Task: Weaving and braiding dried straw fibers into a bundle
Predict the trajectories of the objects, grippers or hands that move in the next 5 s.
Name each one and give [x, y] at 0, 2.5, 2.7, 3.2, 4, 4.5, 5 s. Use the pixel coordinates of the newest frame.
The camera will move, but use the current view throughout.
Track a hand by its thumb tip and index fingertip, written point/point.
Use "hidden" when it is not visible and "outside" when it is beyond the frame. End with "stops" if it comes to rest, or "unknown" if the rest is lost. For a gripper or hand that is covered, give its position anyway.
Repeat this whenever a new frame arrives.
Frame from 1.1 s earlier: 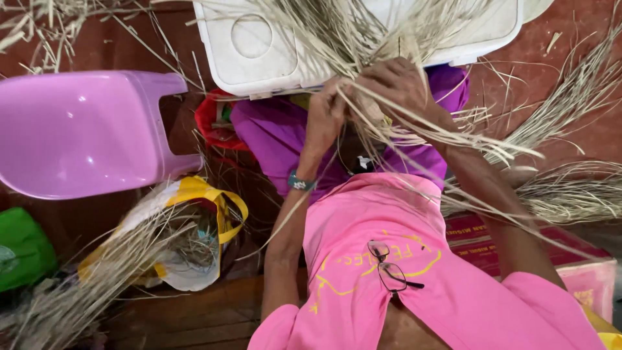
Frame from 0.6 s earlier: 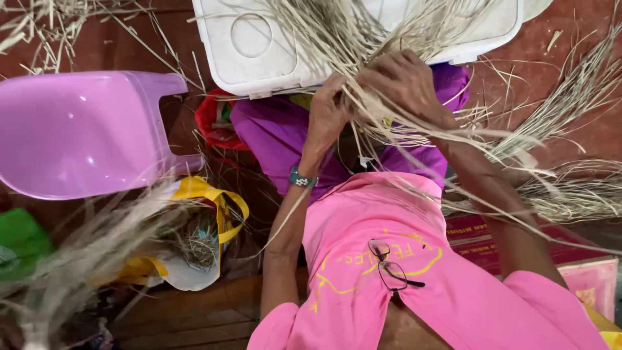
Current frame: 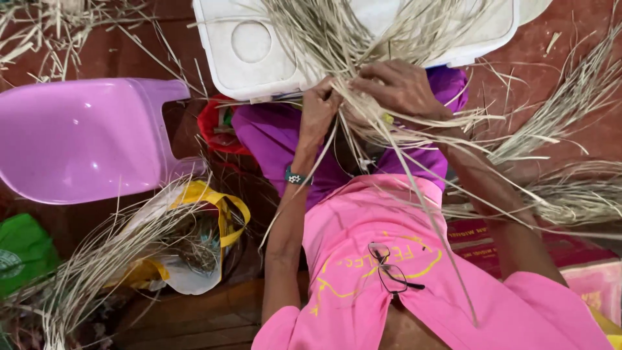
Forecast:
left hand: [342, 88]/[349, 90] [346, 76]/[347, 71] [345, 81]/[348, 76] [351, 89]/[344, 75] [342, 87]/[310, 62] [338, 144]/[345, 139] [333, 107]/[330, 122]

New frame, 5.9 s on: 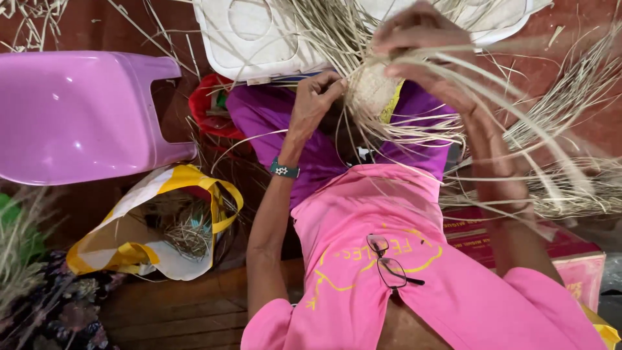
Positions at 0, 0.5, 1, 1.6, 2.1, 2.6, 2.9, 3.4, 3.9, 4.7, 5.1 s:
partly woven straw piece with long loose strands: [373, 83] [374, 82] [377, 82] [373, 83] [371, 84] [374, 84] [371, 85] [371, 85] [371, 86] [375, 76] [390, 72]
left hand: [345, 81]/[343, 91] [350, 81]/[348, 90] [350, 83]/[363, 76] [350, 83]/[354, 86] [345, 83]/[350, 92] [361, 94]/[359, 86] [349, 86]/[354, 91] [352, 79]/[352, 86] [357, 85]/[359, 82] [358, 84]/[362, 76] [369, 67]/[352, 84]
right hand: [383, 75]/[378, 56] [366, 68]/[363, 62] [359, 70]/[362, 64] [354, 96]/[352, 81] [354, 95]/[351, 83] [365, 90]/[359, 79] [356, 85]/[354, 83] [359, 92]/[360, 79] [363, 77]/[364, 75] [359, 61]/[366, 55] [379, 100]/[383, 99]

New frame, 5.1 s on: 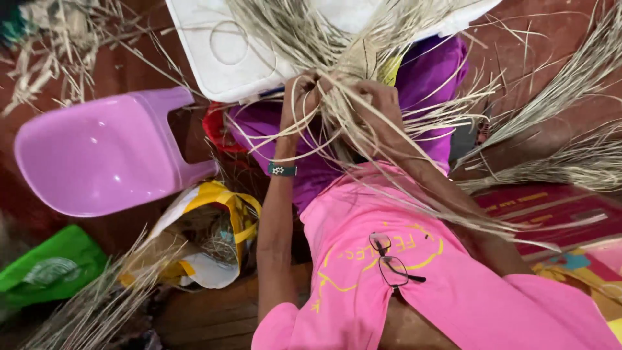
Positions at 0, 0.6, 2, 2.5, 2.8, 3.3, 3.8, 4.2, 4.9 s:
partly woven straw piece with long loose strands: [355, 73] [363, 63] [342, 74] [343, 83] [342, 85] [333, 89] [337, 88] [344, 88] [334, 93]
left hand: [333, 71]/[323, 90] [298, 61]/[304, 64] [327, 79]/[319, 84] [329, 84]/[311, 76] [325, 82]/[317, 96] [319, 133]/[325, 137] [309, 95]/[309, 111] [312, 93]/[311, 105] [315, 91]/[318, 100]
right hand: [346, 103]/[353, 99] [341, 96]/[353, 85] [326, 83]/[318, 74] [338, 82]/[327, 76] [321, 83]/[327, 83] [356, 67]/[357, 81] [341, 82]/[337, 77] [347, 94]/[338, 91] [329, 90]/[315, 82]

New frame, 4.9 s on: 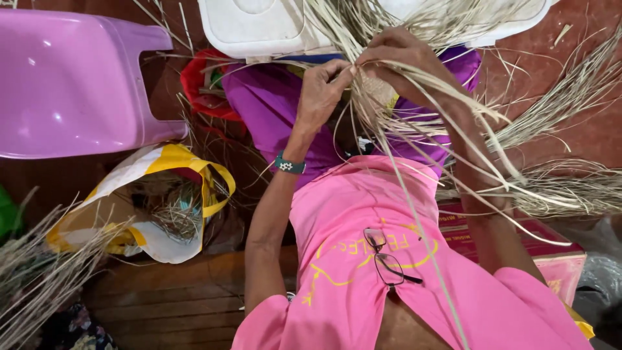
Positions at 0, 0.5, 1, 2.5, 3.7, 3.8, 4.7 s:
left hand: [354, 69]/[355, 80] [357, 73]/[363, 72] [362, 70]/[360, 67] [364, 78]/[361, 83] [363, 71]/[368, 79] [356, 76]/[371, 75] [360, 72]/[365, 80]
right hand: [371, 71]/[360, 59] [361, 57]/[362, 44] [367, 66]/[367, 60] [367, 61]/[366, 63] [376, 68]/[396, 80] [364, 72]/[372, 54] [369, 65]/[368, 58]

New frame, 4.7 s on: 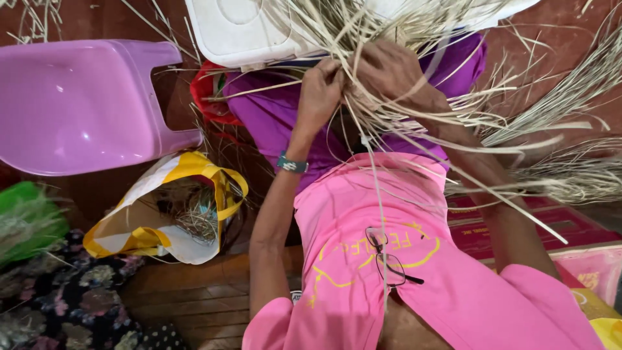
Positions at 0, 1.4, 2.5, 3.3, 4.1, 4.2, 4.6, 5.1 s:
partly woven straw piece with long loose strands: [367, 72] [375, 70] [381, 58] [392, 53] [392, 66] [393, 66] [395, 59] [393, 54]
left hand: [344, 74]/[350, 81] [346, 71]/[349, 81] [347, 70]/[352, 52] [360, 53]/[358, 55] [354, 80]/[343, 92] [372, 71]/[349, 92] [379, 46]/[343, 68] [363, 28]/[372, 45]
right hand: [356, 65]/[353, 58] [370, 84]/[375, 72] [363, 53]/[365, 51] [354, 77]/[364, 77] [405, 77]/[404, 79] [410, 78]/[424, 65] [475, 57]/[558, 36] [348, 113]/[402, 59]

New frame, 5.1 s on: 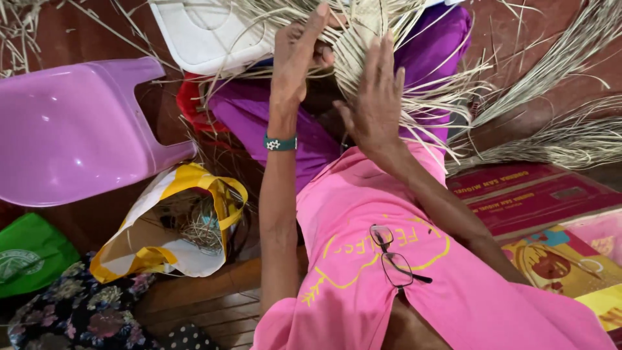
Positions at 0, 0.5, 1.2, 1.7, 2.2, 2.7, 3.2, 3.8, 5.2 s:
partly woven straw piece with long loose strands: [364, 41] [369, 73] outside outside outside outside outside outside [317, 30]
left hand: [325, 18]/[339, 34] [328, 96]/[334, 90] [216, 5]/[227, 6] [274, 58]/[280, 52] [395, 36]/[389, 18] [276, 64]/[278, 68] outside [278, 12]/[283, 12] [280, 34]/[291, 23]
right hand: [330, 106]/[376, 45] [391, 142]/[385, 79] [346, 58]/[332, 1] [348, 22]/[346, 35] [328, 7]/outside [348, 37]/[328, 7] [358, 37]/[328, 15] unknown

